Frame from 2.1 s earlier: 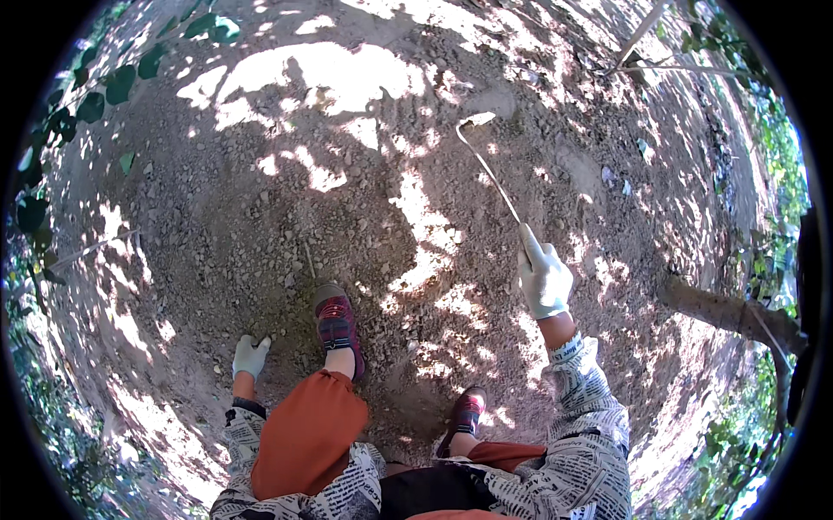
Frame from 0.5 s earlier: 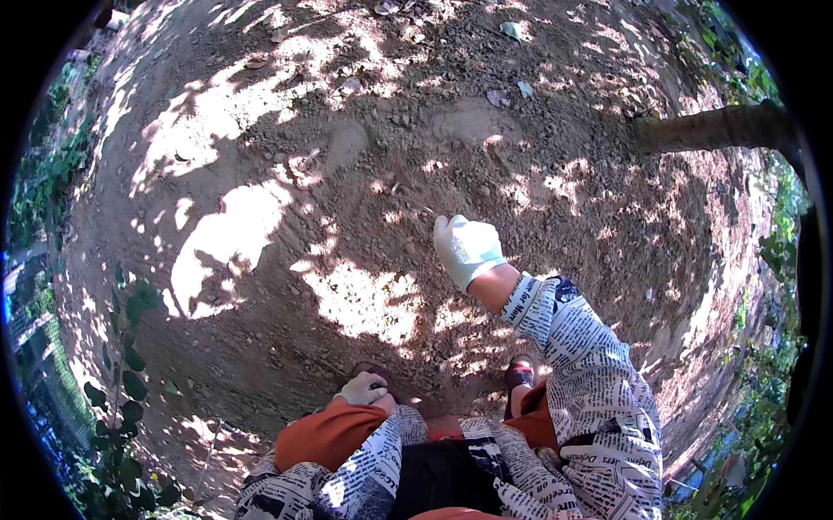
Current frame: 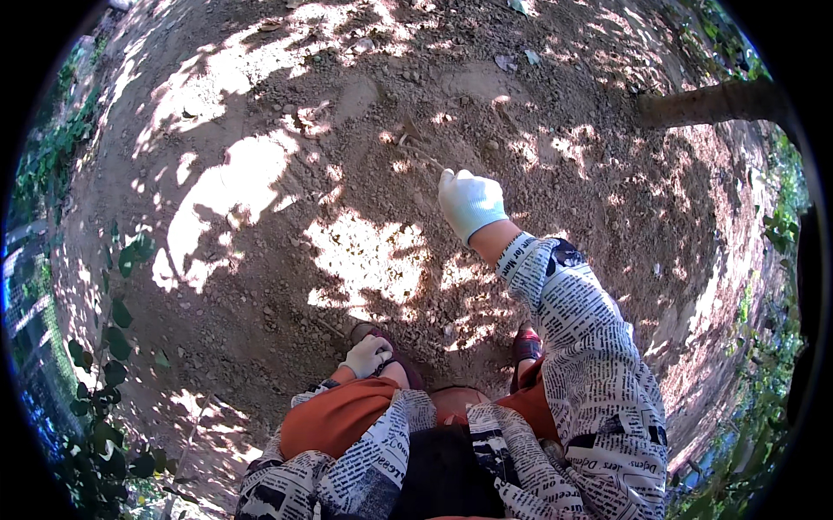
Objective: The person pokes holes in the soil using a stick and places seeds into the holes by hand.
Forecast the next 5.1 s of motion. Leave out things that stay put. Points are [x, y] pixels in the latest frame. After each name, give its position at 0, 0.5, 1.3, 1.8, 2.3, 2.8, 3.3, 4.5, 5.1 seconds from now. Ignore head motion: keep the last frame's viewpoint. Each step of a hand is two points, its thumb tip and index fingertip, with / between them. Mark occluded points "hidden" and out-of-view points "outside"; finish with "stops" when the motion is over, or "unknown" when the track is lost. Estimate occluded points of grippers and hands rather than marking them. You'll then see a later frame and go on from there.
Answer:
small metal hand hoe: [435, 164] [438, 148] [522, 130] [528, 128] [526, 135] [525, 132] [464, 87] [469, 101] [469, 101]
left hand: [389, 354]/[388, 351] [342, 315]/[345, 308] [297, 357]/[302, 356] [353, 371]/[359, 364] [400, 244]/[401, 234] [404, 249]/[406, 249] [381, 245]/[384, 247] [359, 263]/[362, 269] [358, 269]/[359, 275]
right hand: [451, 194]/[455, 182] [465, 163]/[465, 160] [561, 148]/[551, 136] [561, 140]/[549, 126] [567, 156]/[556, 140] [564, 167]/[560, 144] [498, 114]/[501, 108] [496, 38]/[498, 34] [513, 33]/[513, 31]

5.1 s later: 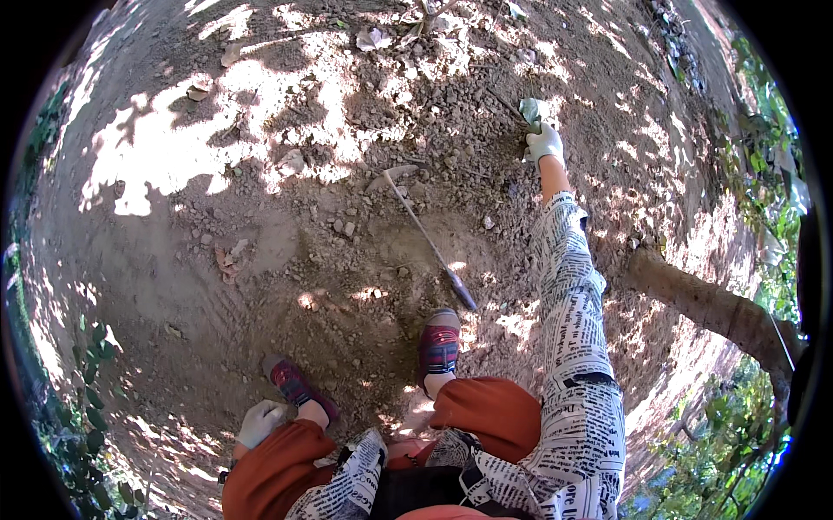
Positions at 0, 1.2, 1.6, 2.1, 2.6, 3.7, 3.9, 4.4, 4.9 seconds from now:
small metal hand hoe: [427, 238] [442, 219] [447, 222] [478, 231] [469, 229] [433, 270] [452, 320] [350, 145] [411, 312]
reddish brown dry leaf: [226, 264] [226, 264] [239, 247] hidden hidden hidden hidden hidden hidden
pale curled dry leaf: [292, 162] [292, 162] [292, 162] [299, 141] [394, 229] hidden hidden hidden hidden
left hand: [280, 411]/[282, 410] [295, 390]/[297, 380] [251, 254]/[240, 241] [310, 168]/[305, 145] [378, 224]/[379, 215] [298, 405]/[297, 398] [308, 374]/[307, 368] [315, 368]/[307, 368] [318, 366]/[311, 367]
right hand: [526, 136]/[529, 128] [455, 276]/[470, 258] [467, 277]/[476, 265] [489, 295]/[490, 300] [484, 293]/[488, 295] [471, 334]/[470, 307] [492, 369]/[490, 344] [377, 209]/[376, 178] [468, 356]/[457, 332]

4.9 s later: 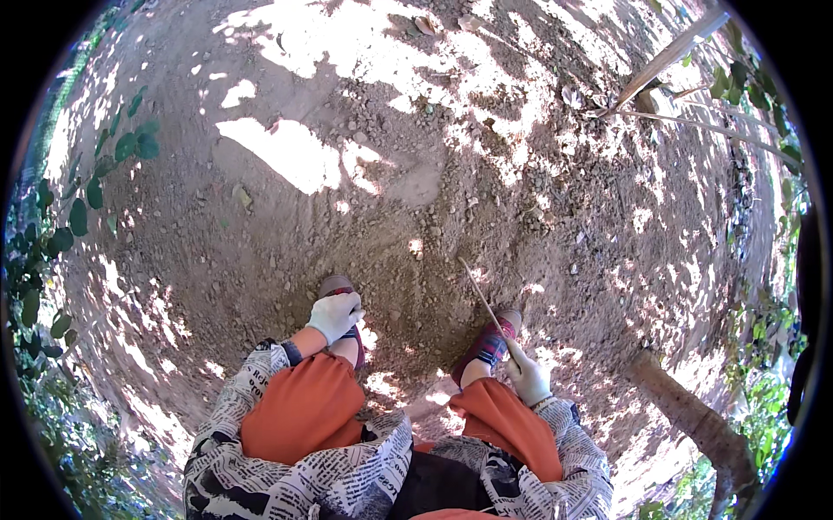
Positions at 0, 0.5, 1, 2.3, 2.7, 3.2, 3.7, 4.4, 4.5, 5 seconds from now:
small metal hand hoe: [485, 303] [497, 167] [415, 277] [377, 155] [368, 230] [361, 227] [337, 143] [353, 278] [344, 263] [278, 193]
left hand: [363, 313]/[354, 311] [368, 311]/[355, 312] [379, 319]/[367, 317] [370, 323]/[369, 319] [254, 196]/[239, 183] [284, 133]/[280, 123] [232, 327]/[230, 325] [265, 297]/[256, 301] [268, 296]/[259, 301] [270, 293]/[261, 297]
right hand: [509, 361]/[511, 337] [494, 211]/[502, 192] [403, 341]/[417, 316] [383, 222]/[392, 196] [380, 297]/[382, 269] [386, 297]/[387, 271] [357, 207]/[363, 181] [389, 334]/[383, 308] [380, 319]/[374, 293] [302, 240]/[299, 214]

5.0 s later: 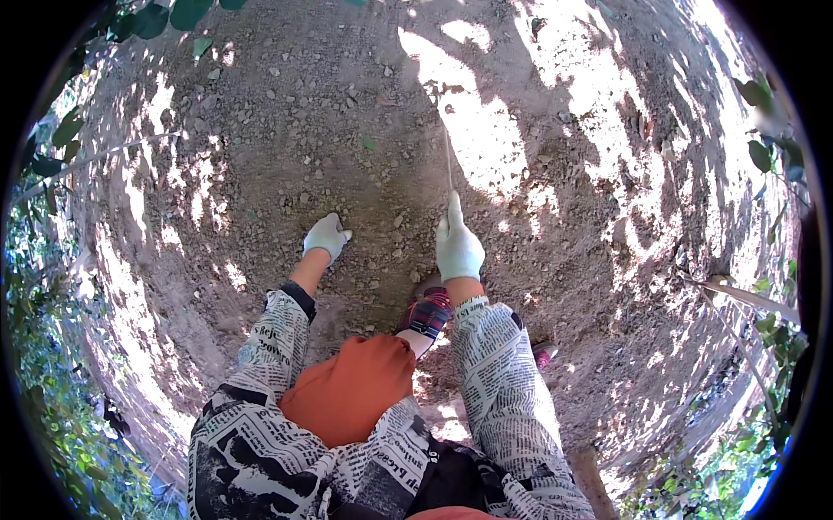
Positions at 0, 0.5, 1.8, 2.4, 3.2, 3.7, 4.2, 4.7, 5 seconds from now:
small metal hand hoe: [449, 159] [432, 238] [557, 119] [551, 250] [590, 271] [601, 153] [533, 208] [604, 84] [588, 165]
left hand: [351, 234]/[336, 230] [353, 234]/[337, 231] [344, 234]/[331, 227] [333, 230]/[322, 225] [330, 228]/[319, 219] [342, 231]/[328, 226] [344, 232]/[332, 225] [337, 248]/[325, 238] [339, 254]/[328, 244]
right hand: [443, 220]/[455, 194] [440, 309]/[450, 282] [540, 176]/[556, 162] [520, 294]/[542, 283] [554, 296]/[572, 291] [577, 198]/[592, 189] [508, 260]/[529, 243] [591, 128]/[600, 118] [607, 226]/[608, 206]

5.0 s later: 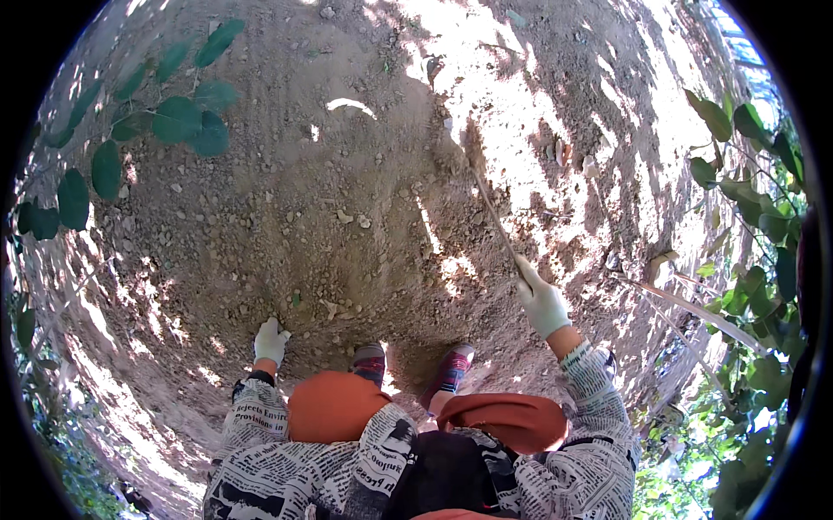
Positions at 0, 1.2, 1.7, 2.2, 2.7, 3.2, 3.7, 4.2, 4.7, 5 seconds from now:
small metal hand hoe: [495, 218] [461, 284] [439, 216] [401, 119] [439, 238] [488, 168] [464, 207] [456, 209] [459, 197] [458, 187]
dark clump of dry debris: hidden hidden hidden hidden hidden [433, 68] [432, 68] [388, 68] [299, 185] hidden
left hand: [286, 334]/[274, 328] [295, 323]/[283, 319] [293, 325]/[281, 320] [284, 334]/[281, 328] [367, 392]/[374, 384] [357, 341]/[364, 325] [428, 84]/[425, 59] [392, 89]/[390, 77] [298, 200]/[299, 189] [317, 405]/[315, 392]
right hand: [518, 280]/[519, 256] [493, 345]/[495, 329] [466, 271]/[470, 252] [426, 180]/[427, 152] [466, 304]/[468, 274] [488, 236]/[498, 211] [463, 273]/[472, 249] [457, 275]/[469, 249] [461, 265]/[471, 239] [462, 253]/[479, 225]

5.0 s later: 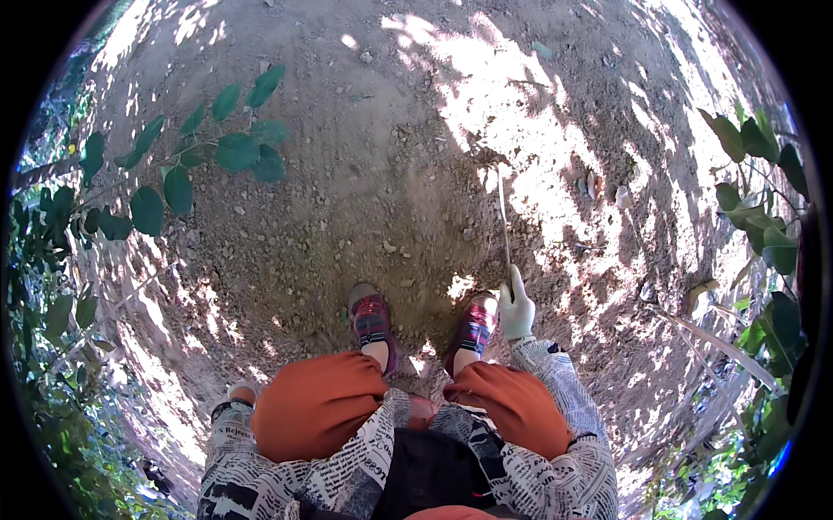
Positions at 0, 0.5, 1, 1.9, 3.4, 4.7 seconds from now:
small metal hand hoe: [505, 224] [482, 125] [479, 275] [461, 232] [406, 121] [511, 192]
left hand: [352, 402]/[353, 391] [362, 405]/[380, 384] [348, 412]/[361, 388] [355, 401]/[367, 376] [379, 378]/[387, 364] [378, 381]/[380, 371]
right hand: [506, 285]/[522, 260] [490, 184]/[497, 159] [509, 334]/[512, 310] [486, 300]/[485, 271] [435, 188]/[435, 161] [510, 239]/[518, 215]

